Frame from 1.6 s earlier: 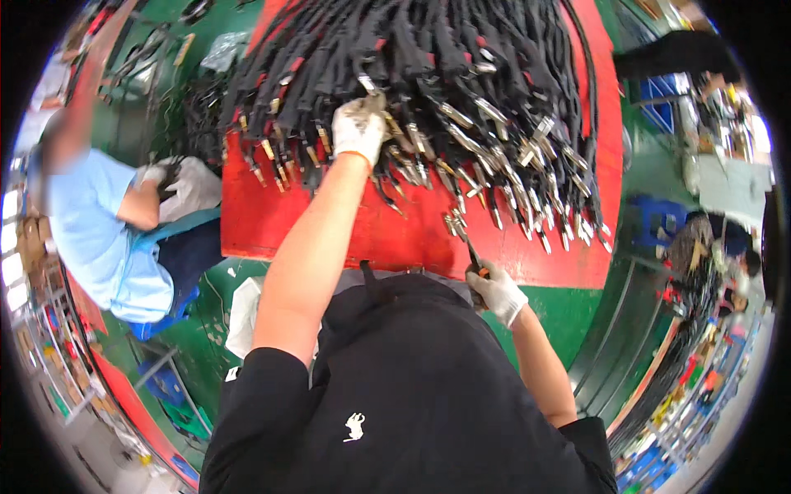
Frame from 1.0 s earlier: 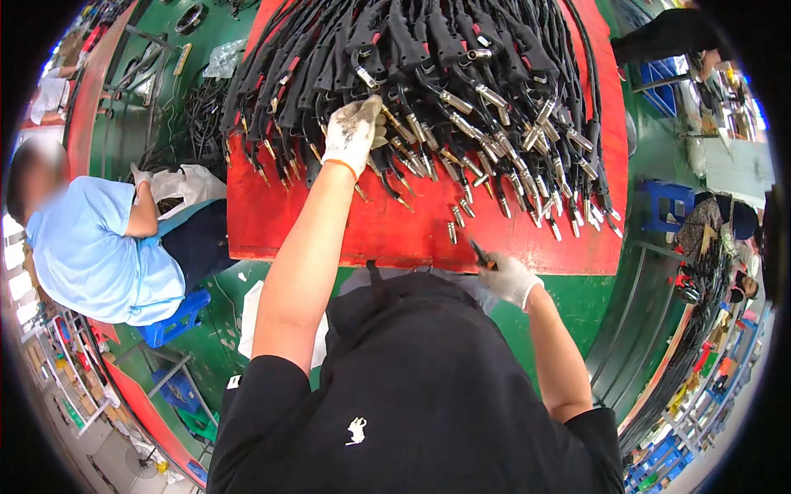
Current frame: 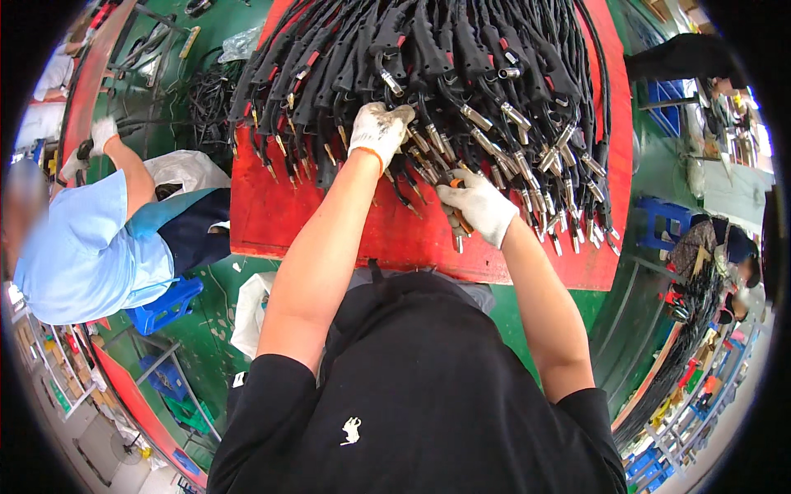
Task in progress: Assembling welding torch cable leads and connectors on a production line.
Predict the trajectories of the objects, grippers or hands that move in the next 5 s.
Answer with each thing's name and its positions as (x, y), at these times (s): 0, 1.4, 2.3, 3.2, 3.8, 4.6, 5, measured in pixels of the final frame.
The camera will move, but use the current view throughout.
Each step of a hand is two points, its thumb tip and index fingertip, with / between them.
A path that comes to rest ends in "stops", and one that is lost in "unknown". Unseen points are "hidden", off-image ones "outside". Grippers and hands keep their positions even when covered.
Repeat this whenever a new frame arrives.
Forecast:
orange-handled needle-nose pliers: (455, 188) (478, 268) (463, 189) (469, 181) (482, 261) (446, 153) (424, 136)
silver torch nozzle: (419, 141) (425, 222) stops
left hand: (412, 112)/(404, 122) (406, 111)/(400, 120) (379, 96)/(378, 98) (423, 104)/(412, 105) (419, 99)/(403, 106) (374, 52)/(367, 60) (387, 57)/(373, 62)
right hand: (443, 191)/(446, 194) (478, 282)/(479, 280) (456, 198)/(459, 194) (454, 190)/(459, 195) (473, 267)/(474, 269) (432, 163)/(430, 161) (411, 145)/(409, 143)

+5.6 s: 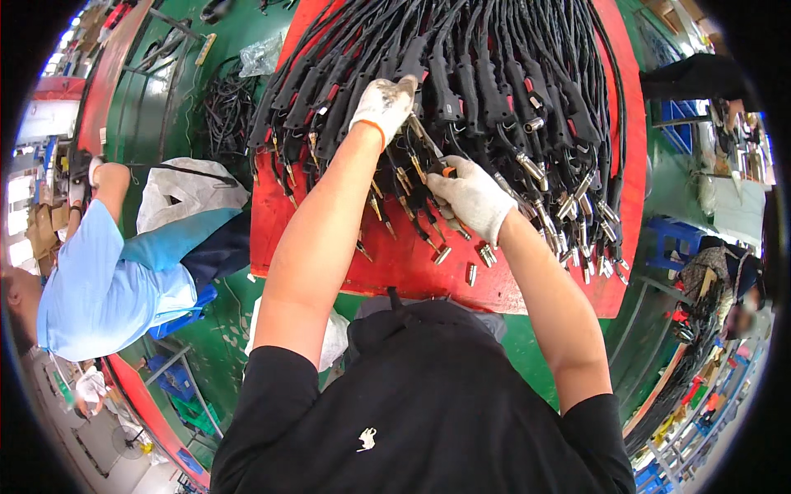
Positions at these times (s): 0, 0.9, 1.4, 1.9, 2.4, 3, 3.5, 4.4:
orange-handled needle-nose pliers: (446, 170) (481, 300) (491, 222) (484, 217) (502, 275) (483, 277) (475, 245) (472, 240)
silver torch nozzle: hidden (460, 167) (459, 164) (455, 166) (476, 233) (460, 274) (460, 274) hidden
left hand: (416, 82)/(407, 99) (423, 112)/(403, 127) (448, 117)/(435, 123) (448, 118)/(429, 126) (445, 117)/(428, 128) (432, 160)/(422, 161) (432, 184)/(433, 192) (440, 167)/(437, 175)
right hand: (432, 181)/(434, 182) (480, 314)/(480, 312) (483, 234)/(486, 226) (477, 226)/(479, 217) (500, 285)/(501, 289) (480, 293)/(480, 287) (472, 257)/(475, 247) (468, 253)/(470, 252)

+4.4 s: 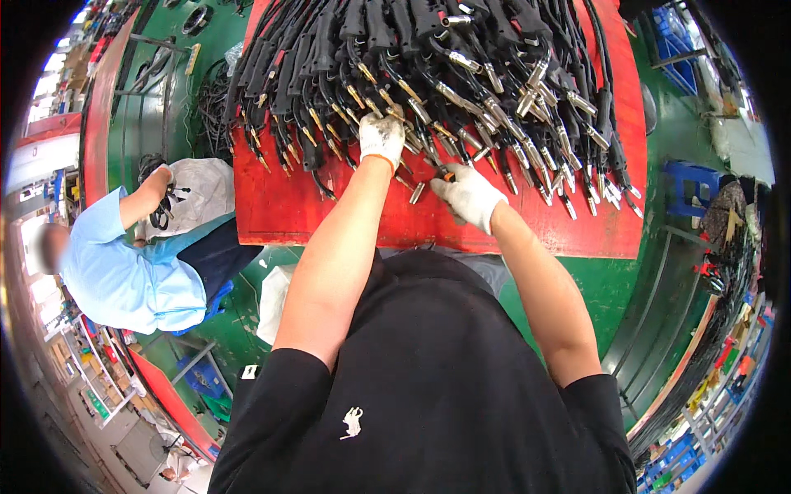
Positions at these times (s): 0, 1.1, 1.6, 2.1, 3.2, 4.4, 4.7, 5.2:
orange-handled needle-nose pliers: (442, 172) (481, 231) (467, 217) (439, 178) (456, 212) hidden hidden (450, 210)
silver torch nozzle: (414, 140) (444, 191) (411, 189) stops
left hand: (401, 108)/(401, 118) (400, 120)/(406, 130) (384, 156)/(391, 159) (391, 127)/(385, 135) (370, 127)/(363, 135) (350, 201)/(356, 201) (335, 199)/(343, 198) (381, 185)/(382, 179)
right hand: (439, 185)/(444, 187) (478, 244)/(480, 245) (468, 231)/(472, 224) (441, 187)/(446, 182) (457, 222)/(459, 224) (300, 314)/(291, 295) (306, 317)/(303, 300) (450, 219)/(457, 209)

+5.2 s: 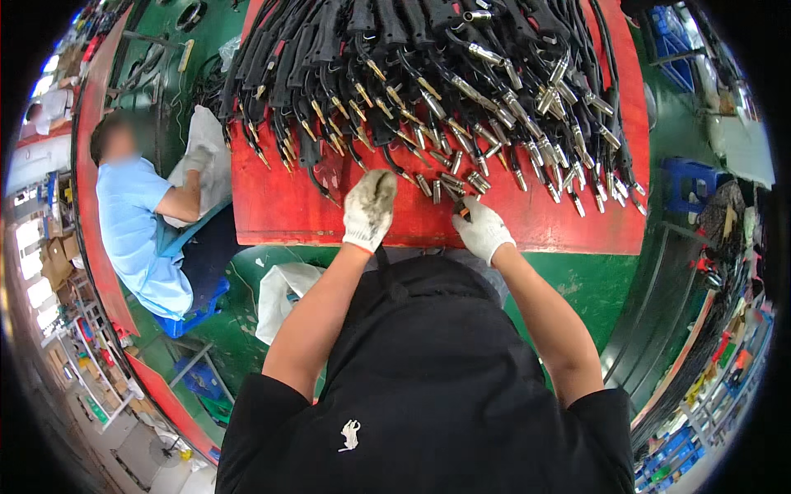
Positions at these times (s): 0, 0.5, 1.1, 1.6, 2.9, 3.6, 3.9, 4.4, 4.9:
orange-handled needle-nose pliers: (460, 206) (455, 183) (436, 174) (434, 174) (439, 168) (424, 173) (427, 178) (456, 228) (456, 196)
left hand: (391, 180)/(391, 175) (403, 167)/(406, 170) (399, 167)/(402, 171) (399, 175)/(401, 177) (414, 135)/(418, 138) (412, 122)/(416, 127) (414, 124)/(404, 126) (405, 153)/(407, 160) (405, 169)/(404, 160)
right hand: (461, 216)/(466, 206) (458, 193)/(464, 185) (436, 189)/(444, 187) (436, 188)/(440, 187) (444, 190)/(446, 184) (427, 197)/(426, 196) (429, 200)/(438, 195) (453, 242)/(449, 242) (450, 209)/(457, 194)

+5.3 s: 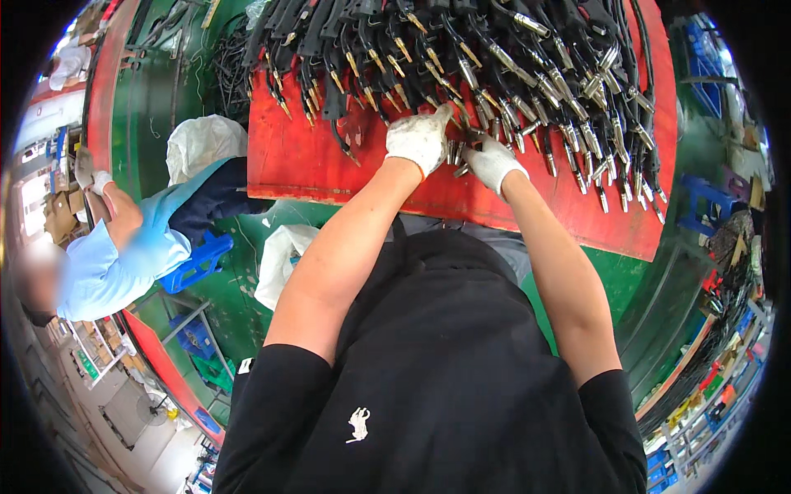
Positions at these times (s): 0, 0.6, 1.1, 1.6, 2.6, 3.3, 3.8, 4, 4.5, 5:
orange-handled needle-nose pliers: (472, 136) (468, 127) (479, 143) (480, 153) (460, 129) hidden hidden hidden (484, 152) (477, 151)
left hand: (440, 132)/(448, 110) (439, 136)/(446, 115) (442, 137)/(448, 116) (445, 136)/(457, 109) (439, 128)/(443, 117) (443, 135)/(448, 116) (437, 134)/(445, 115) (434, 133)/(444, 112) (440, 122)/(438, 114) (460, 103)/(449, 106)
right hand: (470, 152)/(475, 143) (473, 145)/(480, 136) (485, 164)/(493, 162) (488, 171)/(493, 157) (459, 146)/(469, 147) (458, 145)/(471, 151) (453, 141)/(465, 142) (457, 142)/(465, 145) (480, 162)/(486, 164) (473, 164)/(479, 169)

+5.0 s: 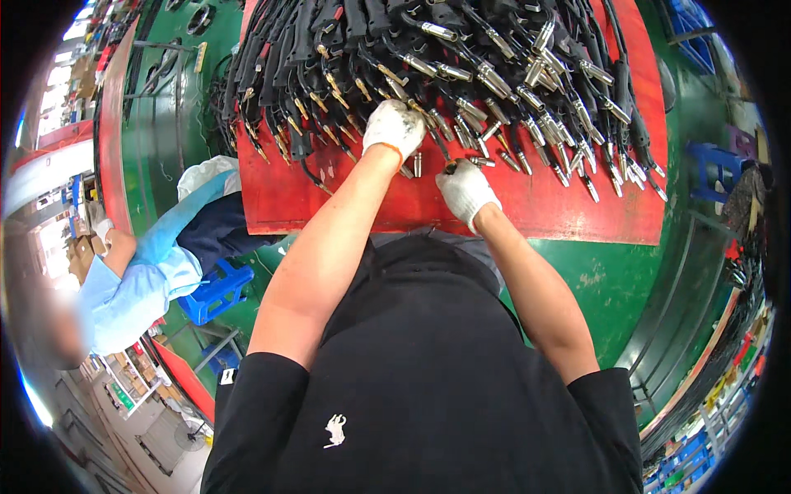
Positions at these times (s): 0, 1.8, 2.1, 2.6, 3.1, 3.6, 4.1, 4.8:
orange-handled needle-nose pliers: (449, 162) (495, 220) (487, 218) (504, 225) (525, 231) (547, 244) (550, 251) (554, 241)
silver torch nozzle: (431, 127) (466, 184) (456, 187) (454, 182) (454, 182) hidden hidden hidden
bunch of silver nozzles: hidden (467, 172) (467, 172) (467, 172) (467, 172) (472, 170) (474, 167) (483, 168)
left hand: (423, 117)/(415, 122) (412, 140)/(422, 142) (418, 195)/(407, 187) (428, 168)/(414, 159) (459, 210)/(433, 164) (482, 199)/(464, 154) (489, 189)/(484, 163) (492, 179)/(484, 172)
right hand: (446, 175)/(455, 179) (492, 239)/(499, 236) (488, 233)/(497, 220) (506, 240)/(514, 222) (526, 247)/(534, 231) (544, 259)/(552, 245) (548, 264)/(555, 252) (549, 253)/(552, 247)

